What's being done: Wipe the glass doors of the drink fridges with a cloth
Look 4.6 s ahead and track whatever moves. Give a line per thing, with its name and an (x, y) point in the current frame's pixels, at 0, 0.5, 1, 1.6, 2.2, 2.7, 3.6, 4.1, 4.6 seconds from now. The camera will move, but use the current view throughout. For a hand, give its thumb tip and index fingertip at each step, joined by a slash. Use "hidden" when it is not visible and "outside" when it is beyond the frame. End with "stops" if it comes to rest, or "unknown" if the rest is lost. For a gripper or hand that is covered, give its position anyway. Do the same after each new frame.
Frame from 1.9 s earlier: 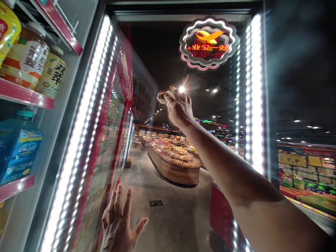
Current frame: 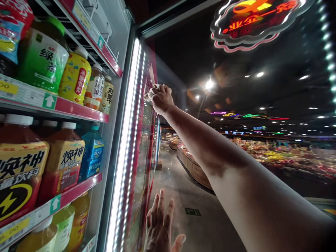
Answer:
crumpled beige cloth: (151, 94) (139, 94) (140, 99) (153, 88) (168, 96) (189, 100) (211, 96) (222, 98) (239, 100)
glass fridge door with LED strips and logo: (200, 133) (194, 134) (196, 135) (197, 136) (202, 141) (203, 143) (201, 144) (199, 143) (198, 143)
left hand: (179, 227)/(175, 211) (178, 231)/(175, 214) (180, 228)/(175, 211) (173, 220)/(168, 206) (170, 229)/(175, 195) (172, 224)/(179, 193) (175, 218)/(181, 187) (174, 213)/(182, 185) (174, 207)/(184, 182)
right hand: (151, 98)/(146, 98) (139, 99)/(135, 99) (139, 103)/(135, 103) (150, 92)/(148, 92) (167, 101)/(163, 101) (192, 105)/(184, 105) (213, 103)/(202, 100) (224, 104)/(213, 100) (242, 109)/(230, 105)

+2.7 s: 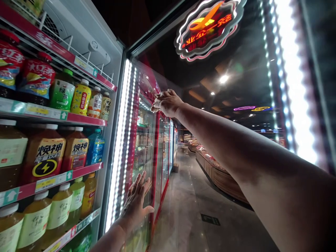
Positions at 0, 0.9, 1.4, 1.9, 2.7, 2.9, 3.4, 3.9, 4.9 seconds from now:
crumpled beige cloth: (157, 104) (173, 99) (184, 99) (202, 99) (221, 110) (224, 111) (222, 113) (207, 116) (208, 103)
glass fridge door with LED strips and logo: (181, 140) (179, 141) (180, 140) (180, 140) (177, 143) (177, 143) (174, 141) (176, 142) (179, 141)
left hand: (147, 204)/(149, 179) (152, 201)/(153, 175) (153, 198)/(156, 174) (154, 194)/(159, 172) (157, 190)/(161, 170) (157, 189)/(161, 170) (158, 189)/(161, 171) (157, 189)/(163, 172) (169, 186)/(160, 168)
right hand: (158, 108)/(155, 109) (173, 105)/(167, 103) (185, 104)/(179, 102) (204, 107)/(196, 104) (227, 118)/(216, 110) (229, 120)/(218, 111) (229, 122)/(218, 113) (217, 118)/(205, 111) (215, 106)/(206, 100)

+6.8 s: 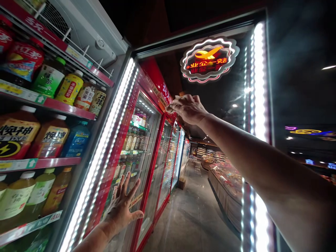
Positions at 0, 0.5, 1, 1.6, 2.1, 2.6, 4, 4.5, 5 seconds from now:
crumpled beige cloth: (173, 106) (171, 97) (159, 101) (152, 100) (145, 101) (139, 104) (131, 97) (124, 103) (125, 95)
glass fridge door with LED strips and logo: (173, 148) (175, 148) (175, 148) (173, 145) (172, 145) (170, 143) (161, 140) (158, 137) (156, 135)
left hand: (138, 208)/(138, 180) (138, 207)/(137, 180) (137, 210)/(138, 180) (138, 212)/(138, 179) (139, 213)/(137, 180) (141, 217)/(137, 180) (126, 155)/(120, 132) (127, 152)/(122, 128) (127, 152)/(124, 129)
right hand: (173, 110)/(167, 107) (168, 104)/(165, 100) (160, 104)/(156, 102) (151, 106)/(146, 104) (145, 106)/(141, 104) (139, 108)/(135, 106) (132, 102)/(129, 100) (124, 108)/(121, 106) (123, 100)/(122, 97)

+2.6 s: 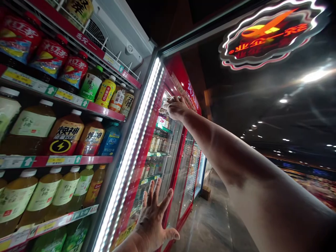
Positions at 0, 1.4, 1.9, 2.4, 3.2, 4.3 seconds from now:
crumpled beige cloth: (168, 103) (159, 97) (151, 103) (153, 95) (179, 90) (205, 94)
glass fridge door with LED strips and logo: (206, 148) (195, 144) (191, 140) (189, 138) (206, 145) (205, 152)
left hand: (174, 236)/(169, 190) (155, 159)/(148, 133) (156, 156)/(150, 130) (156, 155)/(151, 131) stops
right hand: (168, 108)/(164, 105) (160, 102)/(156, 100) (151, 108)/(148, 107) (151, 100)/(149, 98) (178, 95)/(174, 92) (205, 100)/(200, 95)

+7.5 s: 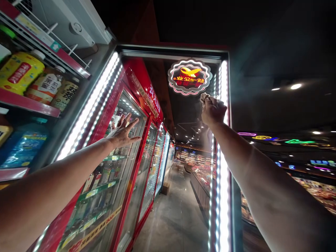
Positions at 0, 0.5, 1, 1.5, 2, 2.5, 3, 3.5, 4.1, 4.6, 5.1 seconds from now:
crumpled beige cloth: (209, 99) (205, 99) (204, 99) (195, 95) (174, 96) (175, 92) (154, 93) (147, 91) (145, 86) (125, 88) (116, 86)
glass fridge door with LED strips and logo: (152, 150) (156, 151) (155, 150) (152, 147) (151, 145) (150, 145) (149, 143) (150, 141) (149, 140) (146, 138) (143, 136)
left hand: (141, 138)/(138, 119) (141, 135)/(138, 120) (140, 134)/(138, 120) (138, 133)/(138, 120) (138, 133)/(139, 120) (138, 133)/(138, 120) (136, 134)/(137, 119) (130, 133)/(131, 116) (129, 133)/(131, 116) (122, 136)/(128, 116) (120, 136)/(127, 115)
right hand: (203, 105)/(201, 98) (200, 102)/(198, 95) (199, 101)/(197, 93) (188, 100)/(186, 93) (174, 101)/(170, 94) (170, 98)/(167, 93) (156, 98)/(152, 93) (149, 95)/(145, 91) (144, 91)/(141, 87) (125, 91)/(123, 89) (115, 89)/(112, 87)

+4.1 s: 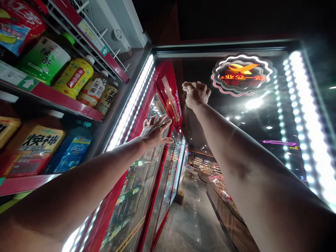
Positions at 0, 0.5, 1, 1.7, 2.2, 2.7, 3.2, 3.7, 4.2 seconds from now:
crumpled beige cloth: (189, 86) (164, 90) (155, 88) (147, 87) (153, 85) (160, 83) (166, 80) (178, 79) (182, 82)
glass fridge door with LED strips and logo: (198, 150) (195, 149) (192, 146) (188, 142) (187, 142) (186, 142) (189, 143) (194, 145) (199, 147)
left hand: (172, 140)/(173, 121) (164, 144)/(169, 121) (162, 144)/(169, 120) stops
right hand: (187, 92)/(182, 88) (166, 94)/(161, 91) (154, 91)/(150, 89) (147, 92)/(143, 86) unknown

